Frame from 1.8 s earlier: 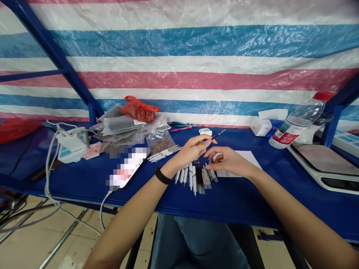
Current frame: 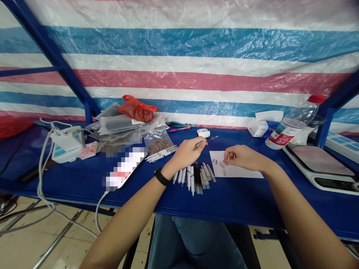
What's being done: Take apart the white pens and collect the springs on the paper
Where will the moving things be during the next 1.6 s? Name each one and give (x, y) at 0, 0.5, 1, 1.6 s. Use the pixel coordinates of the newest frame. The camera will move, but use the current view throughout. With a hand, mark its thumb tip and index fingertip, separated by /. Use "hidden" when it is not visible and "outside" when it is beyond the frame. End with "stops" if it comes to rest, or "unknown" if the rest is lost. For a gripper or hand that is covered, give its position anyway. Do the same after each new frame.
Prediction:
black ink refill: (210, 140) (212, 145) (222, 142) (203, 167)
left hand: (204, 144)/(207, 147) (209, 147)/(209, 152) (196, 141)/(199, 144) (191, 145)/(192, 149)
right hand: (222, 162)/(227, 164) (211, 142)/(213, 144) (231, 127)/(234, 136) (202, 151)/(205, 158)

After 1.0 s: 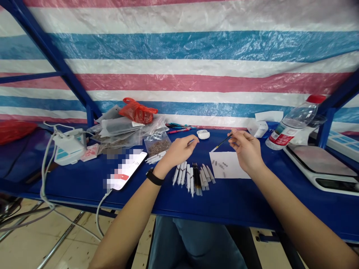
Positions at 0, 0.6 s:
black ink refill: (221, 143) (202, 168)
left hand: (195, 142)/(198, 145) (190, 146)/(192, 151)
right hand: (229, 128)/(233, 137) (201, 152)/(205, 159)

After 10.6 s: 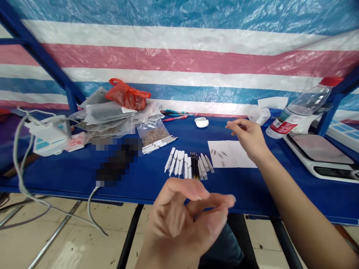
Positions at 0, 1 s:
left hand: (219, 211)/(193, 203) (253, 218)/(204, 229)

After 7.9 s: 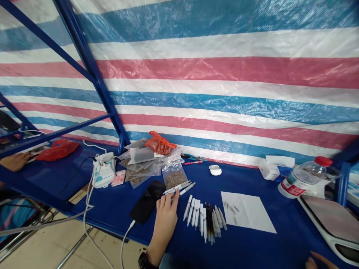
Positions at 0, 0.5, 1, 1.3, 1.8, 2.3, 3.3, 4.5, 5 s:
white pen barrel: (179, 194) (178, 196) (175, 196) (205, 217) (224, 218) (219, 191) (219, 190) hidden hidden
grey pen grip with metal tip: (189, 188) (185, 191) (180, 190) (215, 213) (233, 196) (230, 189) (226, 187) stops
left hand: (166, 206)/(178, 190) (170, 200)/(174, 196) (173, 198)/(174, 203) (202, 218)/(202, 230) (228, 202)/(228, 228) (220, 192)/(220, 192) (218, 192)/(218, 191) (219, 191)/(216, 197) (218, 191)/(217, 195)

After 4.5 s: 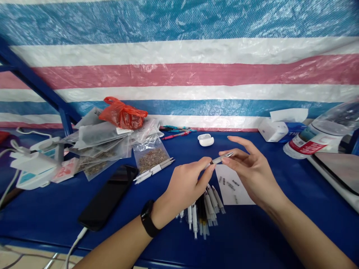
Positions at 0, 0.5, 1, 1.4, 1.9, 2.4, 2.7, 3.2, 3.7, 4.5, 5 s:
grey pen grip with metal tip: (223, 158) (224, 156) (261, 147) (235, 170) (264, 187) (259, 176) (226, 195) (226, 199) stops
black ink refill: (211, 162) (213, 162) (218, 157) (217, 160) (215, 156) (213, 153) (201, 142) (209, 149) (221, 167) (201, 200) (200, 204)
small metal spring: hidden hidden (223, 154) (223, 156) (242, 184) hidden hidden hidden hidden hidden hidden
left hand: (213, 167)/(209, 174) (211, 166)/(210, 171) (210, 165)/(212, 168) (210, 165)/(210, 170) (207, 163)/(208, 164) (205, 161)/(206, 162) (196, 152)/(197, 152) (201, 158)/(203, 158) (215, 173)/(216, 172) (179, 159)/(178, 161) (174, 165)/(171, 170)
right hand: (222, 157)/(226, 140) (223, 157)/(227, 142) (257, 136)/(262, 130) (225, 152)/(225, 158) (236, 181)/(244, 188) (241, 166)/(243, 169) (208, 185)/(215, 186) (224, 168)/(233, 181) (228, 164)/(228, 169) (198, 182)/(205, 190) (217, 162)/(223, 175)

